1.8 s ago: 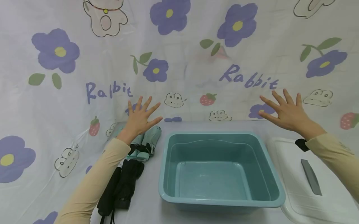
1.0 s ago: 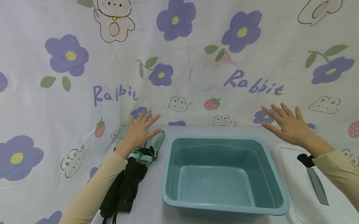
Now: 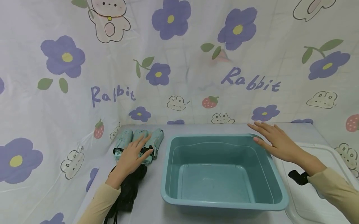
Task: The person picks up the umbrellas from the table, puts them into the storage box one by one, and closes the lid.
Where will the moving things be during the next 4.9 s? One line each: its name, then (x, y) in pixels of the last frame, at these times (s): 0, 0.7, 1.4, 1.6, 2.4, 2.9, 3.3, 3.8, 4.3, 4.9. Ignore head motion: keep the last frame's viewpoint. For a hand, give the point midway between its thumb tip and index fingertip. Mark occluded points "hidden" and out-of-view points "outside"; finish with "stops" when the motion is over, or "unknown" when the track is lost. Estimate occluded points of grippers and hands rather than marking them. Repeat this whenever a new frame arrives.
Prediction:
black folded umbrella: (131, 187) (131, 187) (131, 187) (131, 187) (134, 181) (137, 172) (140, 167) (145, 161) (153, 153) (171, 151)
left hand: (156, 141) (149, 158) (149, 166) (149, 166) (150, 160) (152, 152) (154, 147) (159, 140) (165, 131) (179, 128)
right hand: (247, 131) (243, 138) stops

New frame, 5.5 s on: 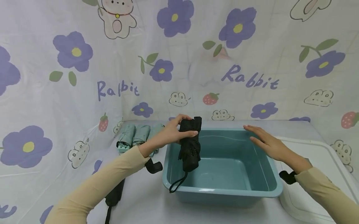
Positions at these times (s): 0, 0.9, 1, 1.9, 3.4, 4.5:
black folded umbrella: (190, 144) (214, 154) (216, 154) (227, 164) (242, 173) (241, 173)
left hand: (195, 124) (216, 134) (217, 134) (229, 145) (241, 158) (235, 150)

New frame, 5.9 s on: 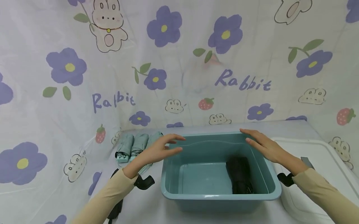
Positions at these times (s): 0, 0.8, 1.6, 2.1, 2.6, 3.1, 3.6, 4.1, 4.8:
black folded umbrella in sleeve: (116, 197) (116, 197) (116, 197) (116, 197) (113, 192) (114, 191) (115, 190) (122, 184) (129, 172)
left hand: (186, 142) (165, 151) (153, 168) (140, 173) (133, 180) (133, 178) (132, 176) (138, 168) (145, 157)

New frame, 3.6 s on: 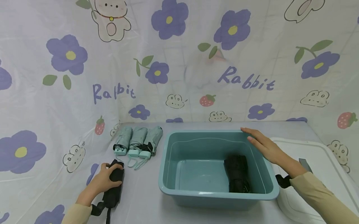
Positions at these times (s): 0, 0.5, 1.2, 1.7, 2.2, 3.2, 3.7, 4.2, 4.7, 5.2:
black folded umbrella in sleeve: (114, 184) (121, 178) (130, 167) (136, 159) (142, 154) (158, 149) (170, 151) (186, 155) (198, 160) (208, 163)
left hand: (130, 170) (137, 162) (144, 152) (149, 145) (155, 140) (169, 134) (180, 135) (195, 139) (206, 144) (214, 148)

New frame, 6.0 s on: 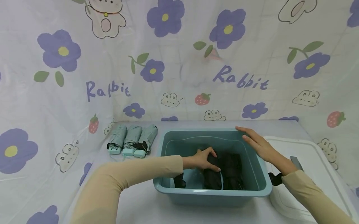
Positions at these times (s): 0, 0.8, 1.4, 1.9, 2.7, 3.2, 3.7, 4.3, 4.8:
left hand: (216, 159) (221, 163) (220, 162) (215, 160) (216, 160) (214, 160) (215, 159) (215, 150) (211, 143)

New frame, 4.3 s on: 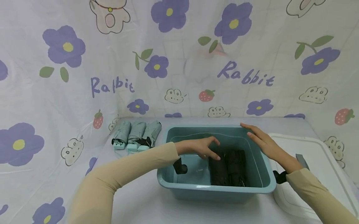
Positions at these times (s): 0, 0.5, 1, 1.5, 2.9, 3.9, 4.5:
left hand: (218, 147) (215, 140) (201, 131) (184, 123) (166, 129) (163, 133) (163, 133)

